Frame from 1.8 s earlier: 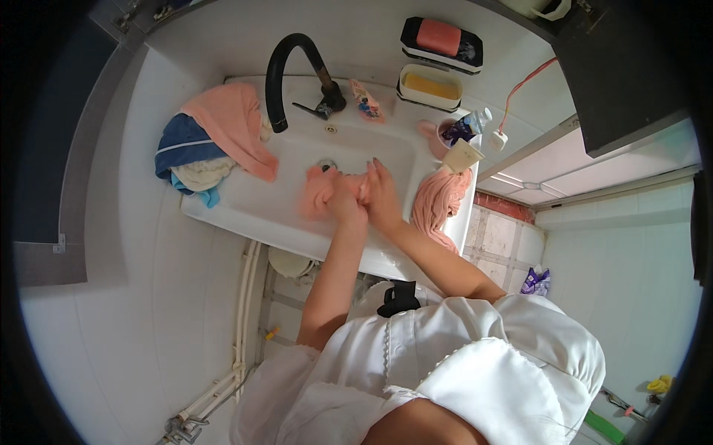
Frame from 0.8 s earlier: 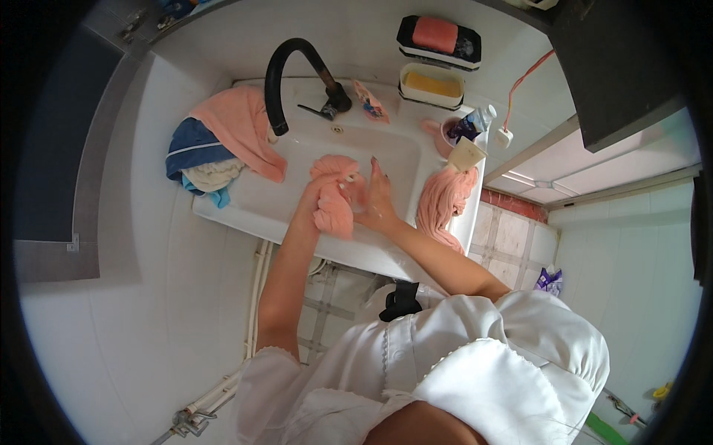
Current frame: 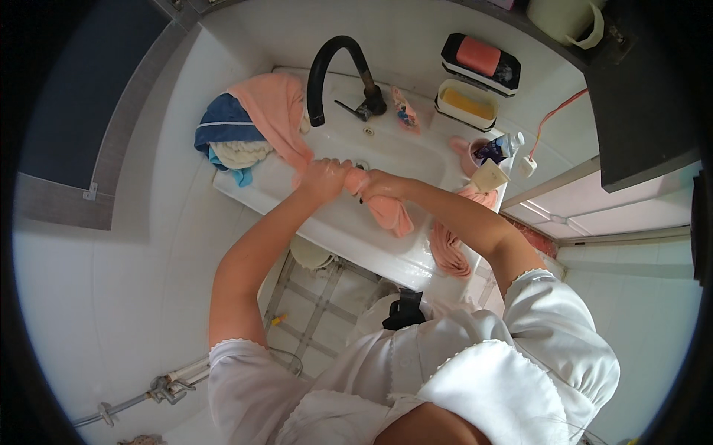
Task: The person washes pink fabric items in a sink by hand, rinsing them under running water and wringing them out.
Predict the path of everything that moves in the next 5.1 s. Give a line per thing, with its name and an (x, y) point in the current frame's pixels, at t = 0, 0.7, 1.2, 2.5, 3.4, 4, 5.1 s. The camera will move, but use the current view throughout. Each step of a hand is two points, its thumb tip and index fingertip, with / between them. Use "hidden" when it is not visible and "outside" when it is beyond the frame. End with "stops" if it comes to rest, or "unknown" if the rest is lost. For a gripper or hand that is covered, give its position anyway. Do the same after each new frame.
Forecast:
pink garment: (359, 184) (353, 167) (388, 191) (358, 174) (380, 170) (378, 176) (363, 180)
left hand: (337, 179)/(341, 172) (347, 213)/(343, 208) (354, 193)/(362, 184) (386, 226)/(394, 223) (401, 247)/(400, 228) (363, 195)/(355, 179) (349, 182)/(363, 159)
right hand: (364, 201)/(356, 195) (353, 180)/(351, 166) (393, 177)/(391, 168) (353, 194)/(354, 198) (393, 189)/(393, 180) (393, 181)/(389, 161) (378, 224)/(374, 208)

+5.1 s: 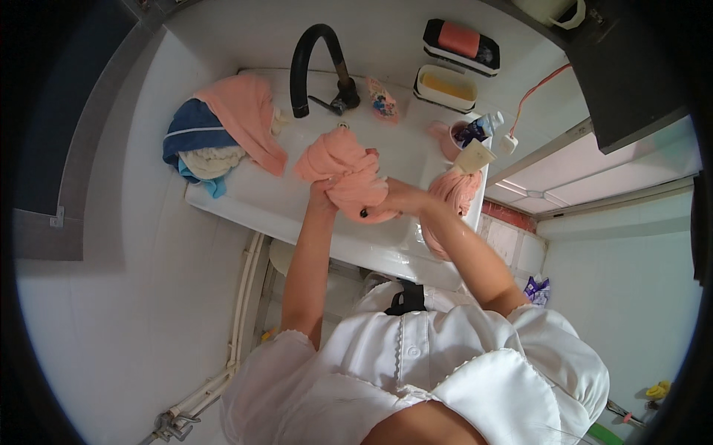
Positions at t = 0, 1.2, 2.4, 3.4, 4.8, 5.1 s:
pink garment: (345, 175) (358, 172) (348, 196) (404, 219) (441, 203) (445, 200)
left hand: (331, 179)/(342, 154) (366, 174)/(350, 155) (338, 177)/(357, 176) (396, 202)/(390, 179) (409, 238)/(404, 211) (355, 244)/(343, 228)
right hand: (369, 218)/(361, 203) (373, 200)/(367, 167) (355, 235)/(341, 226) (429, 228)/(418, 213) (452, 221)/(463, 193) (416, 232)/(411, 206)

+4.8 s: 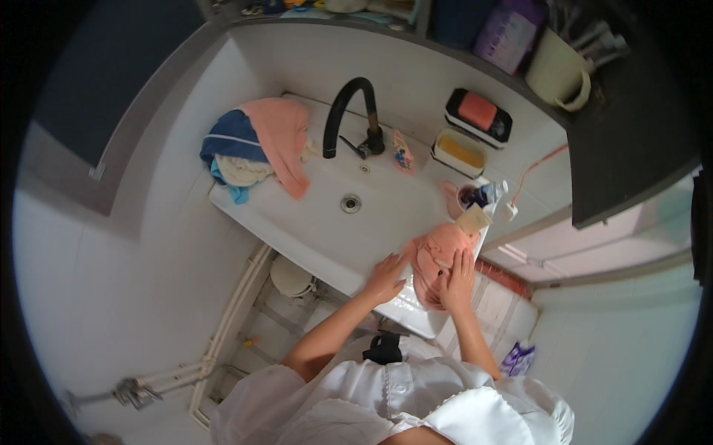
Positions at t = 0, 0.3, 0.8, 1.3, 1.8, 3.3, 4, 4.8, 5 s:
pink garment: (281, 136) (281, 136) (281, 136) (287, 140) (299, 203) (391, 244) (336, 204) (344, 206) (347, 210)
blue garment with white stripe: (231, 137) (231, 137) (231, 137) (231, 137) (232, 159) (247, 176) (275, 181) (262, 179) (262, 179)
cream patterned garment: (243, 170) (243, 170) (243, 170) (243, 170) (266, 155) (257, 142) (265, 151) (252, 150) (252, 150)
left hand: (403, 282)/(405, 257) (353, 276)/(346, 259) (334, 268)/(324, 248) (332, 269)/(322, 248) (240, 144)/(233, 168) (239, 134)/(235, 121) (238, 145)/(235, 133) (337, 239)/(335, 222) (333, 237)/(330, 225)
right hand: (446, 275)/(460, 251) (409, 277)/(410, 253) (306, 197)/(318, 173) (306, 159)/(304, 157) (349, 210)/(339, 207) (439, 253)/(429, 227) (325, 228)/(335, 202) (346, 150)/(345, 139) (345, 151)/(343, 146)

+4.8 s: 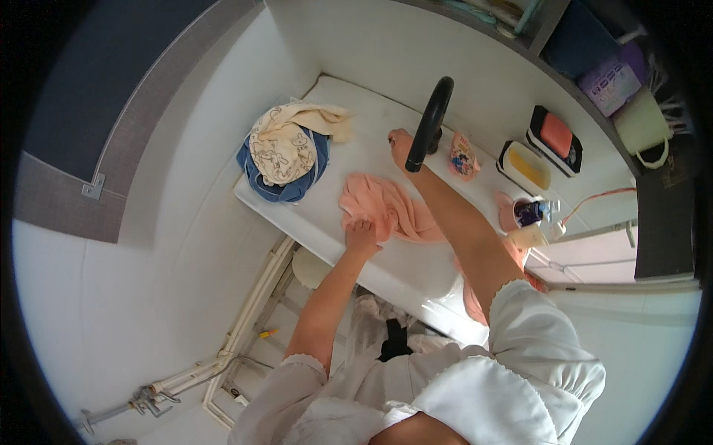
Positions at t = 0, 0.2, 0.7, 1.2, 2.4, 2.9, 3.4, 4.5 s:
pink garment: (384, 208) (386, 212) (406, 223) (406, 224) (406, 224) (400, 226) (417, 228) (410, 224)
left hand: (375, 242)/(373, 224) (370, 239)/(366, 226) (386, 246)/(381, 230) (376, 249)/(358, 239) (386, 249)/(373, 239) (386, 250)/(368, 229) (411, 255)/(396, 247) (378, 233)/(360, 224)
right hand: (389, 147)/(388, 135) (388, 148)/(385, 142) (412, 244)/(407, 221) (419, 306)/(415, 288) stops

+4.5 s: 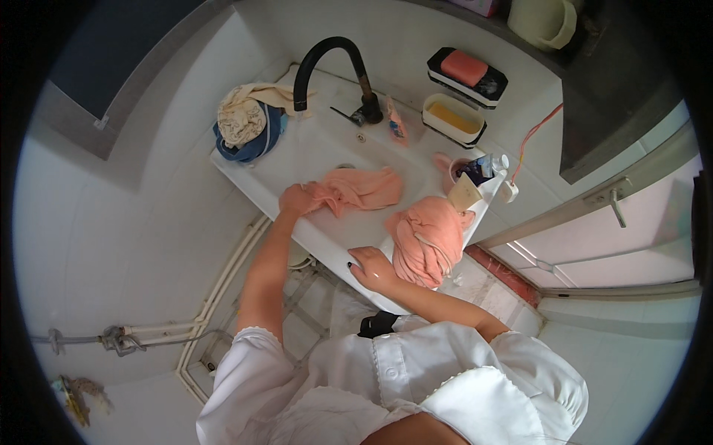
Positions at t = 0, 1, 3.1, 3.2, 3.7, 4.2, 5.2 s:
pink garment: (353, 190) (339, 193) (312, 190) (335, 182) (331, 185) (343, 188) (349, 193)
left hand: (323, 198)/(310, 190) (317, 183)/(319, 174) (278, 168)/(294, 163) (270, 175)/(286, 164) (278, 158)/(283, 153) (298, 168)/(293, 168) (318, 227)/(317, 221)
right hand: (353, 269)/(351, 252) (334, 213)/(338, 185) (301, 160)/(309, 158) (283, 182)/(284, 181) (304, 207)/(300, 193) (302, 168)/(294, 171) (360, 177)/(369, 178)

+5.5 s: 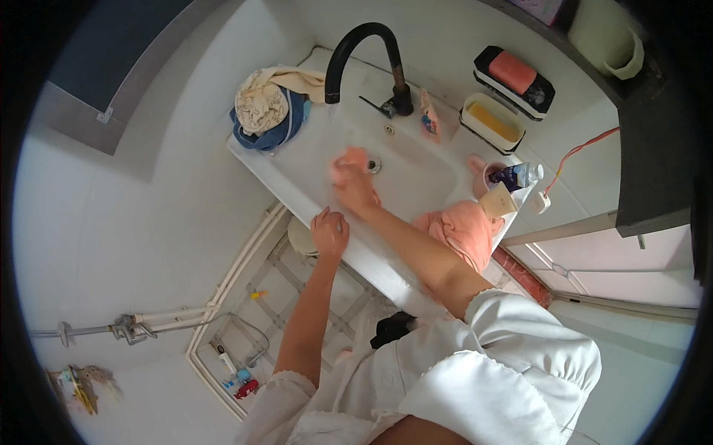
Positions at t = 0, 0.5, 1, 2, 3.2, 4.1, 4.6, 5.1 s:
pink garment: (352, 169) (350, 188) (353, 190) (354, 190) (362, 183) (344, 197) (329, 207) (326, 207)
left hand: (340, 223)/(339, 217) (345, 224)/(340, 217) (345, 222)/(343, 205) (334, 216)/(331, 211) (356, 225)/(354, 218) (296, 207)/(305, 198) (291, 227)/(285, 227) (335, 208)/(330, 195)
right hand: (333, 186)/(331, 178) (337, 222)/(340, 212) (348, 225)/(356, 213) (349, 233)/(352, 217) (358, 210)/(360, 206) (344, 237)/(344, 234) (360, 186)/(364, 180) (365, 183)/(367, 185)

